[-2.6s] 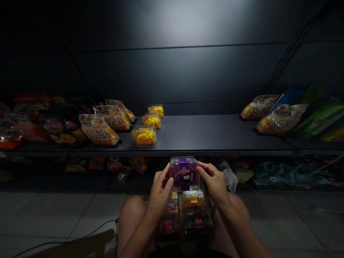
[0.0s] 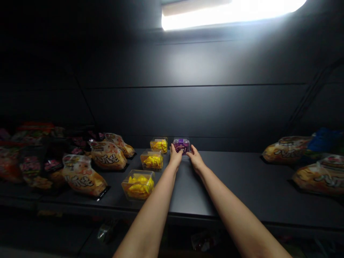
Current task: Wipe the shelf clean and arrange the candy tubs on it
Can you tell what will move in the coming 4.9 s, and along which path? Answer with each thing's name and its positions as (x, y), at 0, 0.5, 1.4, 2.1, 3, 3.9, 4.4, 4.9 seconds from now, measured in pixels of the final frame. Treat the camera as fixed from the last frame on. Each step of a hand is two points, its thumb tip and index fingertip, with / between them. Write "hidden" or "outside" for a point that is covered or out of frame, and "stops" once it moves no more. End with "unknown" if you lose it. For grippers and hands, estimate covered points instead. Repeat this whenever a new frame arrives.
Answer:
clear candy tub with orange label: hidden hidden outside outside outside (186, 187) (181, 163) (180, 160)
left hand: (184, 150)/(174, 142) (195, 199)/(197, 182) outside outside outside (180, 208)/(170, 183) (178, 172)/(170, 159) (180, 168)/(170, 155)
right hand: (187, 152)/(190, 144) (197, 188)/(193, 177) outside outside outside (199, 208)/(202, 183) (189, 174)/(192, 159) (184, 168)/(191, 156)

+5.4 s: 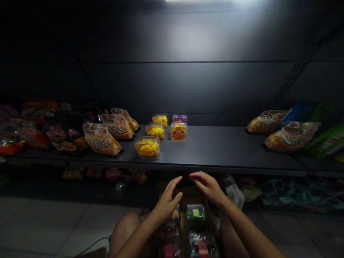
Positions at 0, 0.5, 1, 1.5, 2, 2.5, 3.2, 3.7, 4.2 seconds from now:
clear candy tub with dark red label: (202, 245) (203, 250) (201, 249) (196, 236) (194, 229) (187, 203) (180, 155) (177, 148) (177, 149)
left hand: (181, 193)/(182, 179) outside/(190, 240) outside/(190, 240) (180, 247)/(180, 227) (179, 243)/(177, 221) (177, 222)/(173, 199) (175, 165)/(169, 153) (175, 156)/(168, 145) (173, 163)/(165, 150)
right hand: (195, 181)/(191, 177) outside/(207, 229) outside/(204, 238) (208, 226)/(208, 226) (207, 221)/(205, 220) (201, 201)/(201, 196) (191, 158)/(191, 151) (184, 154)/(187, 143) (187, 157)/(190, 148)

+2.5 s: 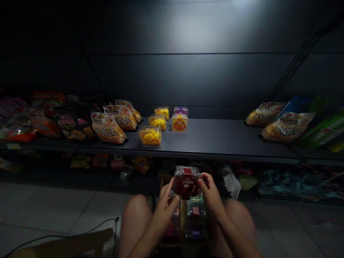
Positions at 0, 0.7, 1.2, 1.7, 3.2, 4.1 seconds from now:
clear candy tub with dark red label: (187, 182) (181, 141) (178, 136) stops
clear candy tub with green label: (196, 200) (196, 200) (196, 200) (196, 200) (193, 198) (197, 180)
left hand: (178, 195)/(174, 179) (176, 150)/(170, 140) (176, 142)/(169, 133) (174, 148)/(166, 137) (187, 210)/(185, 194) (196, 184)/(189, 169)
right hand: (199, 179)/(199, 176) (190, 143)/(191, 138) (184, 141)/(187, 131) (188, 144)/(190, 135) (194, 197)/(189, 194) (208, 187)/(206, 167)

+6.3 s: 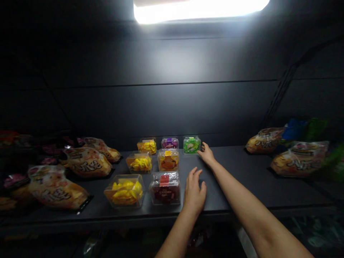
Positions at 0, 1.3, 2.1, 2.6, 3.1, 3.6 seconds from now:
clear candy tub with dark red label: hidden outside outside outside (235, 255) (221, 203)
left hand: (202, 183)/(202, 171) outside outside outside outside/(202, 227) (211, 217)/(200, 193)
right hand: (197, 150)/(200, 141) outside outside outside (242, 246)/(240, 205) (226, 203)/(226, 181)

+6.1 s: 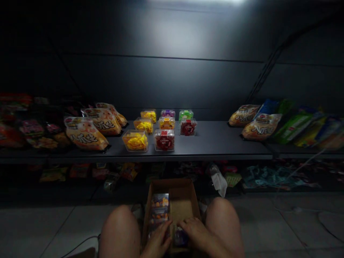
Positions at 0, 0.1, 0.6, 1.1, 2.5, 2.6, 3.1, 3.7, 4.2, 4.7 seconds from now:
clear candy tub with purple label: (182, 236) (182, 235) (182, 213) (182, 201) (192, 144) (192, 144) (191, 142) stops
left hand: (172, 239)/(174, 221) (173, 238)/(175, 220) (174, 215)/(173, 198) (171, 200)/(169, 191) (189, 153)/(182, 142) (190, 153)/(182, 141) (191, 153)/(181, 140) (152, 201)/(149, 189) (155, 223)/(159, 204) (163, 244)/(167, 221)
right hand: (188, 243)/(179, 231) (188, 244)/(179, 229) (191, 205)/(184, 193) (196, 198)/(193, 184) (199, 148)/(202, 139) (199, 147)/(202, 138) (195, 147)/(201, 136) (158, 237)/(152, 208) (168, 246)/(153, 227) (175, 239)/(165, 226)

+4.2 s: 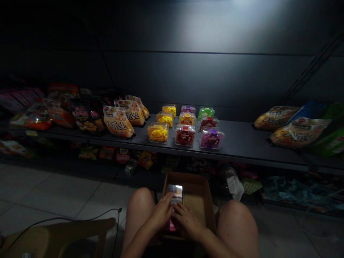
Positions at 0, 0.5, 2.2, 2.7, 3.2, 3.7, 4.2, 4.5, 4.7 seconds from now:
clear candy tub with pink label: (172, 224) (180, 223) (241, 171) (246, 143) (233, 123) (227, 114) stops
left hand: (171, 209)/(175, 194) (177, 230)/(180, 211) (245, 177)/(242, 158) (233, 168)/(236, 152) (227, 170)/(232, 162) (225, 168)/(229, 163) (227, 166)/(228, 163) (226, 167)/(228, 163) (218, 174)/(225, 167)
right hand: (181, 233)/(168, 213) (188, 229)/(180, 214) (230, 181)/(259, 173) (237, 150)/(267, 140) (224, 129)/(247, 119) (219, 119)/(238, 110) (219, 119)/(237, 109) (224, 120)/(240, 110) (232, 129)/(244, 119)

